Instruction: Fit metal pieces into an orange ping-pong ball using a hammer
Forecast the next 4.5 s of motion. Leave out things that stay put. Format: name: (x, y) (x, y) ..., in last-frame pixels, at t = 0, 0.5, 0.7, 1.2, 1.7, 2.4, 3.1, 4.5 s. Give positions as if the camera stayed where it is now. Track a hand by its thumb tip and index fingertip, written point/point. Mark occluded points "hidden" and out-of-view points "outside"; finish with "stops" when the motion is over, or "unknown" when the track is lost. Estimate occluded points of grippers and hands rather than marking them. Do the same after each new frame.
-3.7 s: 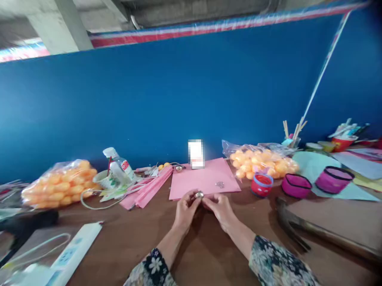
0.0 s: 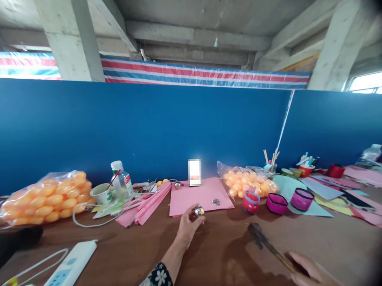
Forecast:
claw hammer with wooden handle: hidden (238, 239) (230, 238) (232, 231) (232, 231) (231, 234) (237, 230) (237, 236)
left hand: (204, 217)/(199, 203) (206, 218)/(202, 206) (207, 219)/(204, 209) (206, 218)/(205, 211) (206, 219)/(204, 205) (208, 222)/(204, 206) (205, 218)/(202, 206) (202, 213)/(203, 215)

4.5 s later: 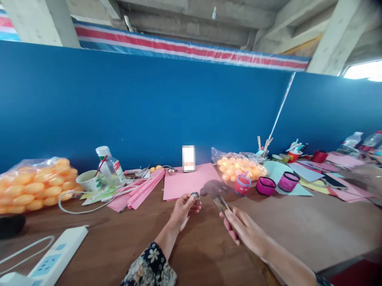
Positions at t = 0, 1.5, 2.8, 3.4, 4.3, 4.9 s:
claw hammer with wooden handle: (230, 217) (290, 218) (287, 210) stops
left hand: (195, 197)/(196, 198) (192, 195)/(195, 195) (196, 197)/(194, 188) stops
right hand: (226, 212)/(225, 222) (279, 210)/(275, 202) (215, 186)/(213, 185) (205, 193)/(203, 193) (202, 195)/(200, 196) (201, 195)/(200, 196)

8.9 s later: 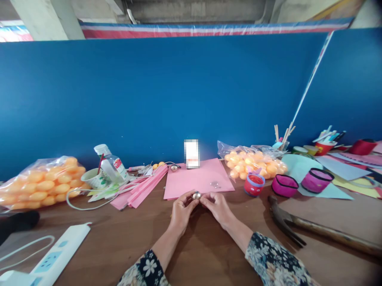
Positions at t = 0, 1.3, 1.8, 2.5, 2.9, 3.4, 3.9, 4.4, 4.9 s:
left hand: (198, 201)/(196, 190) (193, 195)/(195, 193) (195, 196)/(197, 193) (192, 196)/(194, 194) (193, 196)/(193, 194) (190, 193)/(192, 188) (190, 194)/(192, 189) (191, 195)/(192, 189) (194, 197)/(194, 188)
right hand: (202, 198)/(202, 201) (199, 203)/(198, 192) (198, 203)/(197, 192) (200, 200)/(198, 190) (200, 199)/(197, 190) (225, 188)/(222, 185) (223, 188)/(218, 187) (216, 187)/(214, 188) (206, 193)/(203, 193)

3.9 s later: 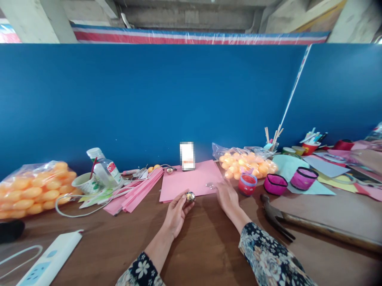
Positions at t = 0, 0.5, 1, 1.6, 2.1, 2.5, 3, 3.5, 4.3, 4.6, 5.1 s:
left hand: (186, 196)/(188, 190) (186, 196)/(188, 191) (189, 198)/(189, 190) (192, 200)/(190, 190) (193, 202)/(191, 190) stops
right hand: (218, 189)/(214, 188) (211, 188)/(209, 189) (201, 194)/(199, 194) (201, 195)/(199, 196) (198, 197)/(197, 199) (197, 198)/(196, 201) (197, 198)/(197, 202) (197, 199)/(197, 202) (196, 199)/(198, 202) stops

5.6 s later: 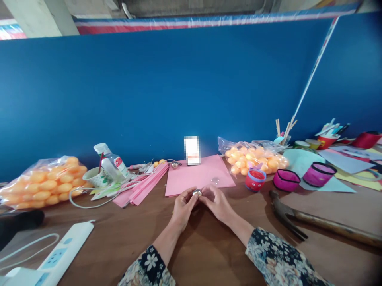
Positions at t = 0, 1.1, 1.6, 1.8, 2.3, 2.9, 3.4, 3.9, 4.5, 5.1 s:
left hand: (197, 195)/(197, 187) (195, 193)/(197, 188) (196, 194)/(198, 189) (197, 196)/(197, 188) (200, 199)/(198, 187) (194, 192)/(198, 187) (200, 198)/(196, 184) (192, 191)/(197, 191) (181, 188)/(187, 194) (181, 188)/(186, 195)
right hand: (201, 197)/(202, 194) (202, 197)/(198, 188) (203, 192)/(200, 185) (204, 192)/(199, 185) (202, 196)/(197, 185) (203, 192)/(200, 184) (205, 187)/(200, 193) (208, 185)/(202, 188) (216, 181)/(216, 193) (220, 180)/(220, 190)

